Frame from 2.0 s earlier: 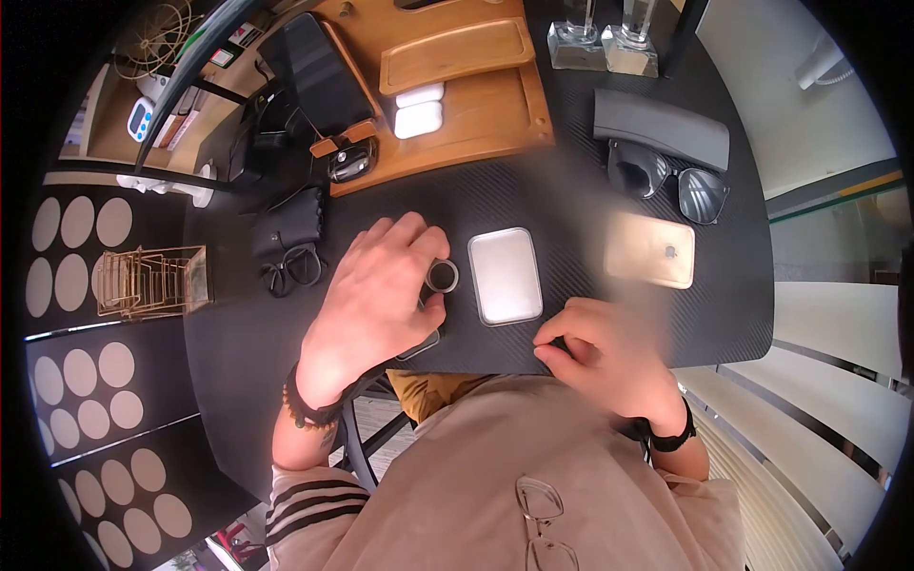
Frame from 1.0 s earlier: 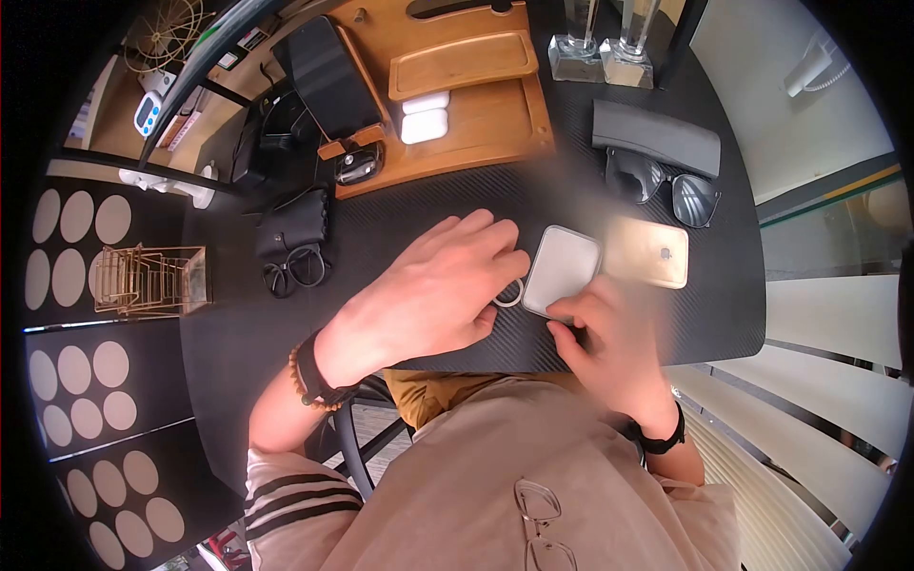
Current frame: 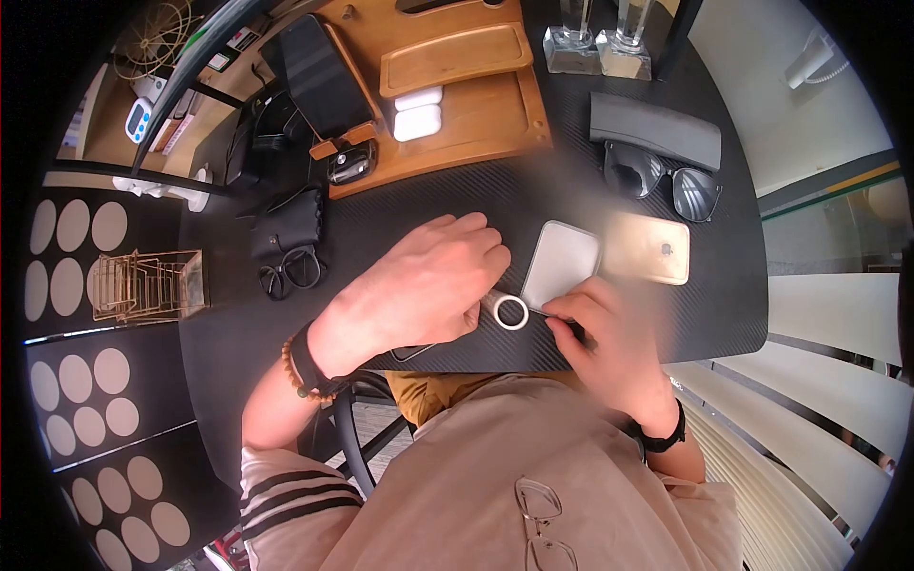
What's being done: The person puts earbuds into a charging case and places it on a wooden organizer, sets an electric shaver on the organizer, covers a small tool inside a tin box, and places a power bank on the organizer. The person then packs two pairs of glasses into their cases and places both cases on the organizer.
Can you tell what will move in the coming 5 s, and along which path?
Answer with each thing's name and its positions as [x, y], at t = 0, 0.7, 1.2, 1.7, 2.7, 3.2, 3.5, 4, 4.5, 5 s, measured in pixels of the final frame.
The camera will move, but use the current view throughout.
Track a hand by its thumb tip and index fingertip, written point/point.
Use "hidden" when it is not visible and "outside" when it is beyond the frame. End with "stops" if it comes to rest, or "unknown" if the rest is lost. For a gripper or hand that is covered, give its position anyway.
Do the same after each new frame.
teardrop-shaped metal ring tool: [503, 307] [523, 327] [538, 343] [492, 341] [405, 335] [400, 331] [418, 329] [465, 359] [475, 376] [488, 373]
tin box base with black foam insert: [408, 351] [408, 351] [408, 351] [408, 351] [408, 351] [408, 351] [376, 328] [381, 356] [405, 359] [434, 349]
silver tin lid: [561, 266] [566, 257] [567, 255] [543, 252] stops
left hand: [465, 290]/[477, 279] [501, 342]/[527, 317] [508, 349]/[534, 326] [508, 344]/[525, 328] [386, 345]/[409, 325] [382, 344]/[418, 291] [395, 353]/[412, 297] [455, 404]/[427, 281] [421, 436]/[426, 306] [420, 411]/[440, 312]
right hand: [559, 324]/[557, 311] [569, 319]/[562, 308] [572, 319]/[564, 306] [570, 319]/[563, 307] [566, 313]/[556, 304] [563, 313]/[552, 303] [534, 340]/[526, 317] [475, 352]/[467, 261] [504, 354]/[493, 279] [525, 367]/[495, 284]

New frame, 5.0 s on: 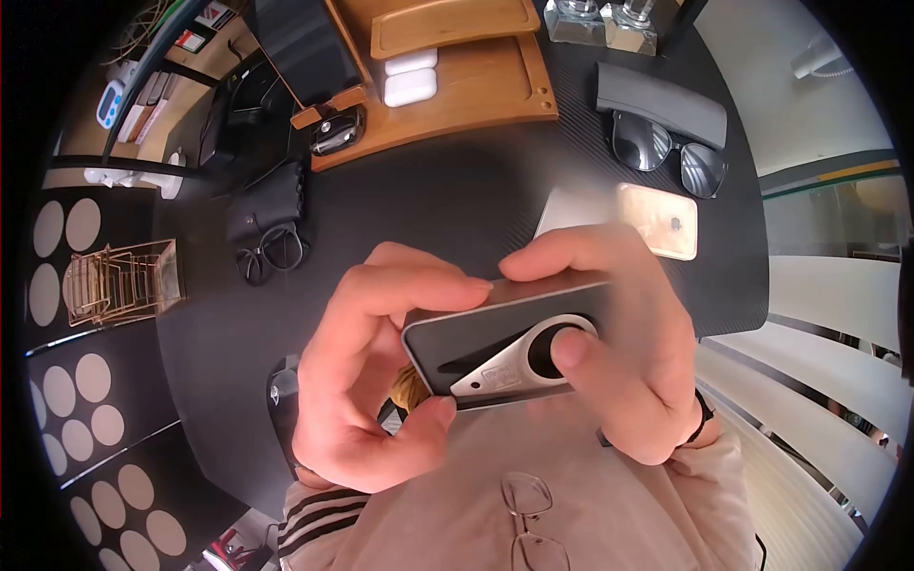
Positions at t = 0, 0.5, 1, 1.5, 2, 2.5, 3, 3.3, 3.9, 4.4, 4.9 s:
teardrop-shaped metal ring tool: [518, 361] [541, 380] [540, 387] [537, 375] [533, 357] [524, 373] [514, 336] [498, 305] [452, 116] [380, 120] [358, 96]
tin box base with black foam insert: [506, 345] [522, 354] [511, 363] [506, 354] [512, 346] [495, 367] [483, 318] [471, 305] [464, 133] [387, 122] [373, 97]
silver tin lid: [568, 213] [568, 213] [568, 213] [568, 213] [568, 213] [568, 213] [568, 213] [568, 213] [568, 213] [541, 257] [479, 244]
left hand: [434, 407]/[465, 291] [469, 420]/[479, 300] [487, 466]/[465, 322] [478, 434]/[457, 292] [477, 402]/[450, 272] [455, 393]/[445, 302] [487, 388]/[436, 313] [484, 361]/[446, 296] [482, 144]/[483, 84] [355, 82]/[432, 71] [288, 82]/[376, 31]
right hand: [564, 352]/[523, 258] [587, 342]/[531, 263] [591, 347]/[531, 271] [586, 336]/[527, 261] [586, 342]/[525, 268] [565, 367]/[511, 292] [529, 389]/[526, 232] [519, 334]/[501, 219] [492, 89]/[451, 53] [588, 256]/[516, 210] [519, 233]/[482, 217]

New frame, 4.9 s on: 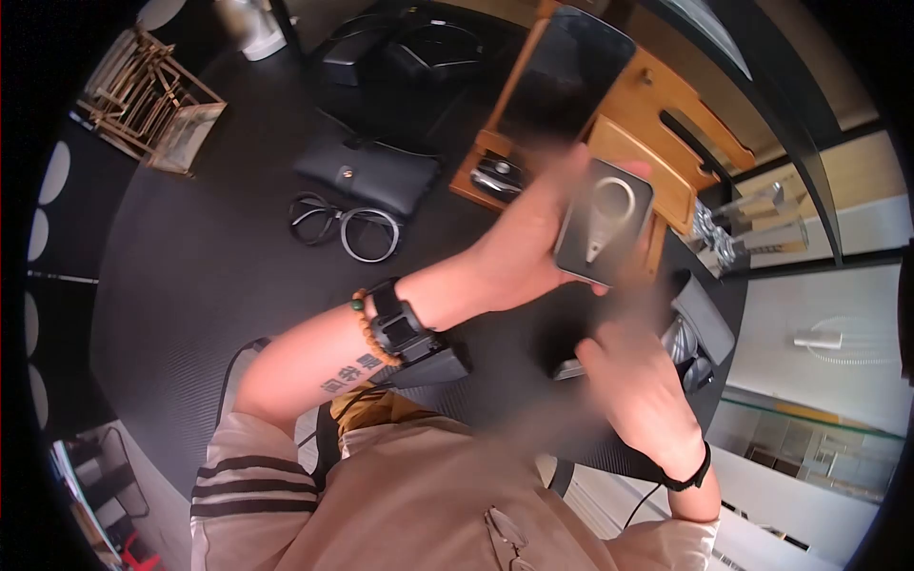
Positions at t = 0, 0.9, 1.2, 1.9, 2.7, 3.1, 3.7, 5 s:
teardrop-shaped metal ring tool: [604, 218] [635, 248] hidden hidden hidden hidden hidden hidden
tin box base with black foam insert: [604, 223] [625, 247] [634, 253] [632, 296] [618, 262] [644, 284] [644, 276] [627, 270]
silver tin lid: [571, 368] [656, 263] [656, 266] [648, 297] [640, 274] [650, 268] [639, 293] [621, 290]
left hand: [571, 141]/[644, 176] [623, 228]/[646, 177] [633, 299]/[651, 192] [605, 382]/[659, 226] [619, 352]/[668, 204] [611, 337]/[663, 234] [616, 343]/[638, 264] [636, 302]/[628, 257]
right hand: [603, 379]/[591, 355] [604, 293]/[657, 206] [615, 311]/[663, 212] [606, 320]/[651, 213] [665, 313]/[678, 222] [663, 312]/[706, 247] [676, 334]/[722, 259] [666, 323]/[689, 293]

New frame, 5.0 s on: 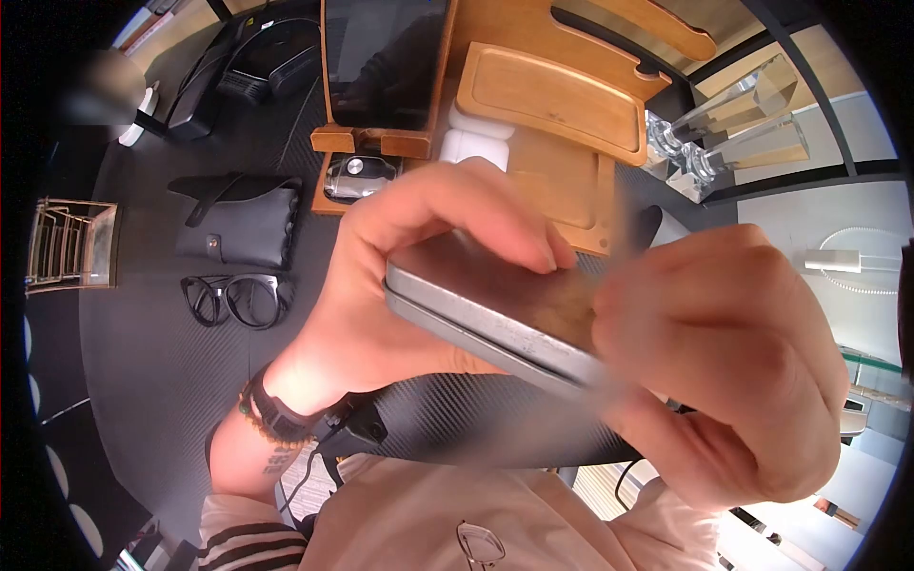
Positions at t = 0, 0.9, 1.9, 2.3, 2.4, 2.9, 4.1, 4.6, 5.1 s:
tin box base with black foam insert: [500, 303] [559, 263] [540, 293] [509, 268] [495, 268] [471, 297] [543, 274] [557, 281] [546, 267]
silver tin lid: [490, 347] [549, 265] [545, 266] [510, 263] [495, 262] [476, 293] [559, 277] [572, 284] [564, 271]
cream power bank: [646, 383] [646, 383] [646, 383] [646, 383] [646, 383] [643, 380] [602, 291] [587, 291] [576, 290]
left hand: [527, 357]/[497, 277] [567, 294]/[556, 231] [540, 275]/[535, 252] [522, 250]/[562, 188] [511, 230]/[556, 170] [473, 311]/[556, 218] [569, 302]/[581, 208] [580, 328]/[587, 215] [565, 361]/[577, 207]
right hand: [605, 358]/[624, 336] [606, 296]/[584, 189] [568, 316]/[571, 240] [658, 355]/[697, 234] [731, 373]/[774, 287] [646, 423]/[660, 376] [582, 330]/[628, 208] [571, 338]/[619, 212] [552, 360]/[611, 212]

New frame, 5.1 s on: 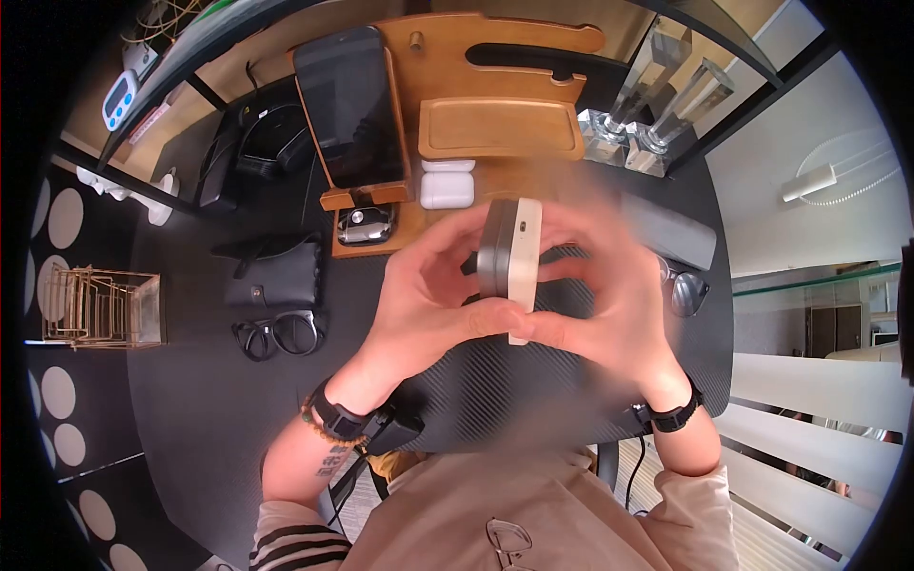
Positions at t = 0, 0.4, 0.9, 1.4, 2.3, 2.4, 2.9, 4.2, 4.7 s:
tin box base with black foam insert: [491, 253] [487, 259] [488, 260] [485, 269] [519, 270] [524, 272] [531, 251] [527, 209] [527, 209]
cream power bank: [524, 266] [525, 266] [524, 265] [523, 268] [529, 227] [531, 227] [533, 207] [528, 186] [528, 186]
left hand: [521, 319]/[509, 205] [521, 336]/[503, 211] [520, 332]/[499, 214] [523, 342]/[503, 213] [510, 296]/[498, 241] [510, 293]/[499, 242] [506, 289]/[504, 235] [487, 260]/[495, 255] [498, 270]/[498, 257]
right hand: [515, 322]/[532, 200] [511, 331]/[525, 206] [506, 339]/[519, 207] [512, 329]/[517, 207] [564, 209]/[570, 199] [565, 208]/[570, 200] [537, 256]/[566, 216] [528, 277]/[524, 222] [512, 286]/[508, 209]

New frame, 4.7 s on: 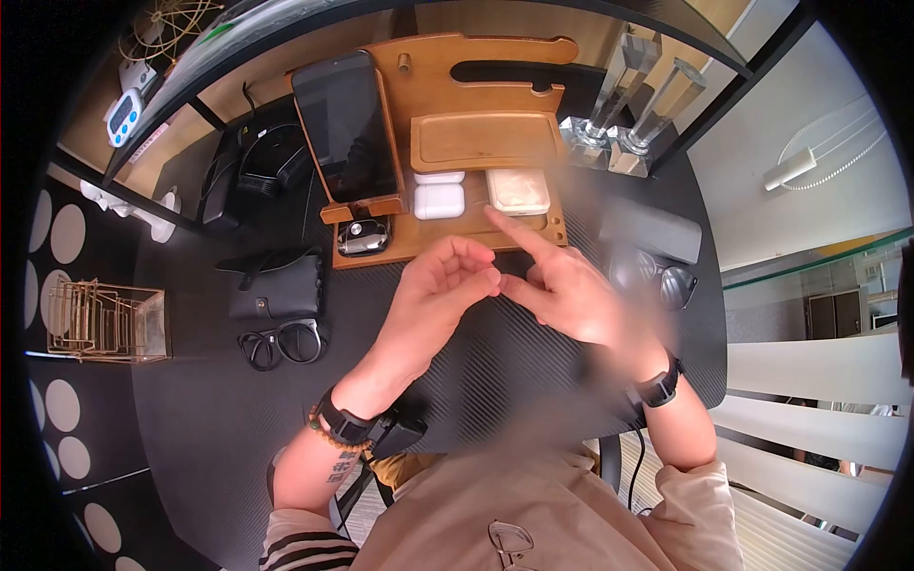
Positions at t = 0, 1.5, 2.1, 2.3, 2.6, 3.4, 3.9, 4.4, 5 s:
black-framed round glasses: [280, 344] [280, 344] [280, 344] [280, 344] [280, 344] [293, 379] [270, 443] [371, 182] [471, 198]
black leather glasses pouch with snap flap: [276, 285] [276, 285] [276, 285] [276, 285] [276, 285] [271, 290] [206, 342] [335, 238] [392, 80]
left hand: [491, 272]/[491, 260] [503, 259]/[491, 204] [350, 348]/[351, 332] [227, 329]/[222, 297] [226, 317]/[217, 276] [231, 287]/[224, 276] [162, 303]/[127, 302] [263, 180]/[259, 126] [341, 129]/outside
right hand: [506, 287]/[498, 216] [512, 292]/[507, 226] [505, 300]/[498, 233] [502, 301]/[501, 241] [403, 361]/[382, 305] [302, 380]/[287, 365] [266, 459]/[257, 433] [497, 205]/[435, 78] [442, 24]/outside

